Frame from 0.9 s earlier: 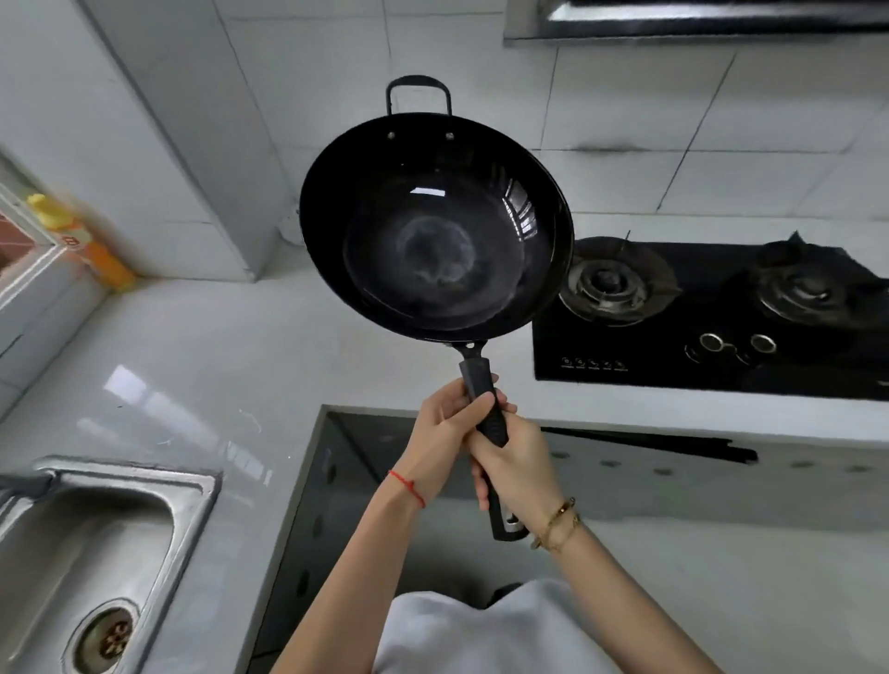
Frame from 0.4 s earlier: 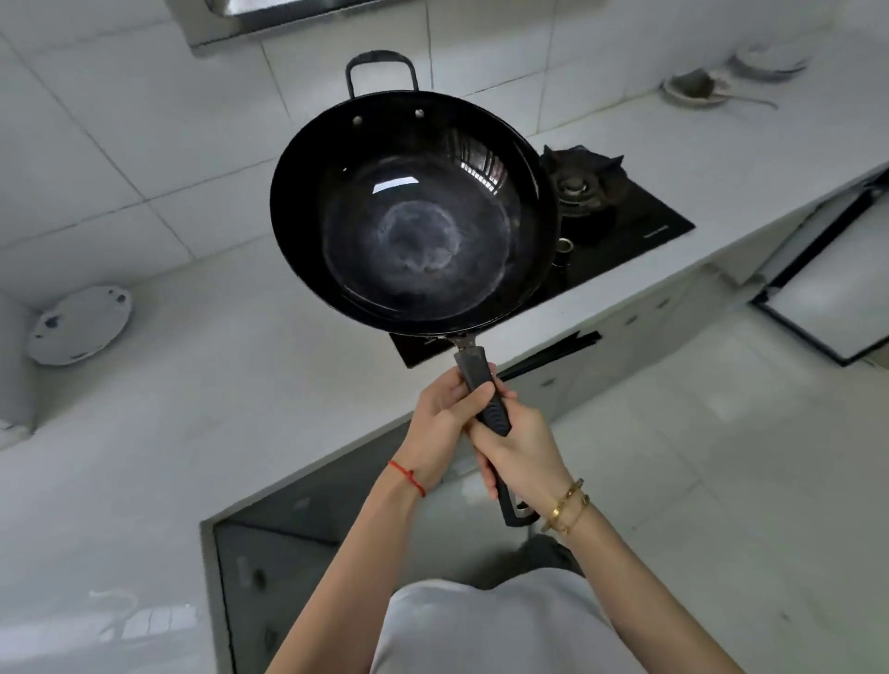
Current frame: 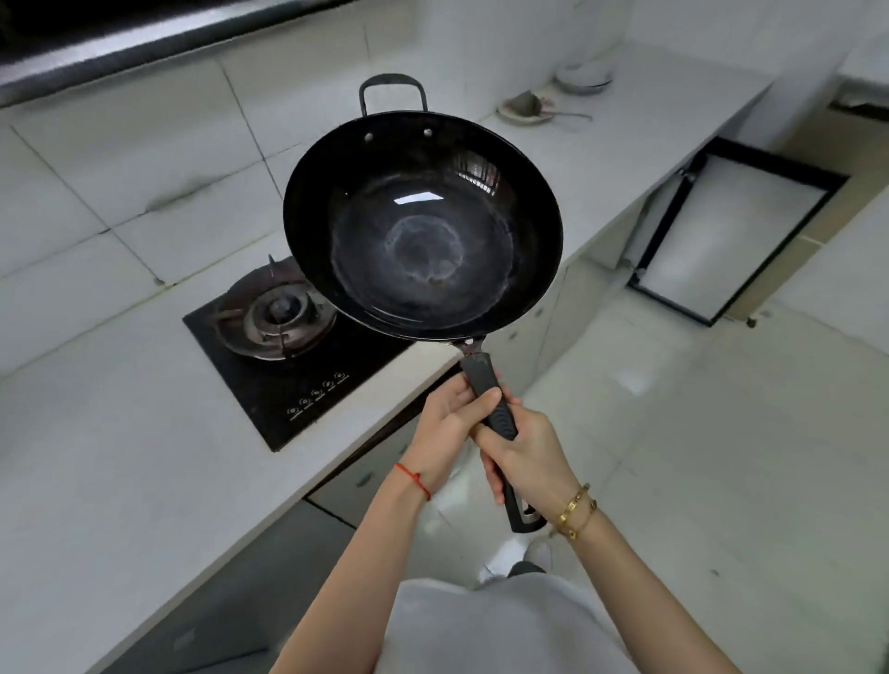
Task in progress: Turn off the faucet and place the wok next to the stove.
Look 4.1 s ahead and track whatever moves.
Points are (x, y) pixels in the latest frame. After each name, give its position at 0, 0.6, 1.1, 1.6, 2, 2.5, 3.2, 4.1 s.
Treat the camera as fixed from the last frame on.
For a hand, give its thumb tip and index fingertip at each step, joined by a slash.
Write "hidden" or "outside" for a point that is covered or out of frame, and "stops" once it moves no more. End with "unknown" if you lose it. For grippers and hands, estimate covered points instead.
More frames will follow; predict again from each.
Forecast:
black wok: (424, 231) (627, 148) (646, 92) (603, 69) (569, 77) (540, 104) (531, 119) (533, 120)
left hand: (498, 395)/(502, 384) (675, 280)/(670, 280) (687, 189)/(686, 190) (647, 145)/(645, 145) (621, 139)/(616, 136) (595, 156)/(587, 158) (586, 168)/(579, 170) (584, 170)/(579, 173)
right hand: (476, 429)/(487, 451) (663, 301)/(671, 310) (678, 206)/(684, 218) (644, 160)/(651, 165) (625, 151)/(631, 154) (600, 164)/(597, 165) (588, 178)/(586, 180) (586, 180)/(595, 186)

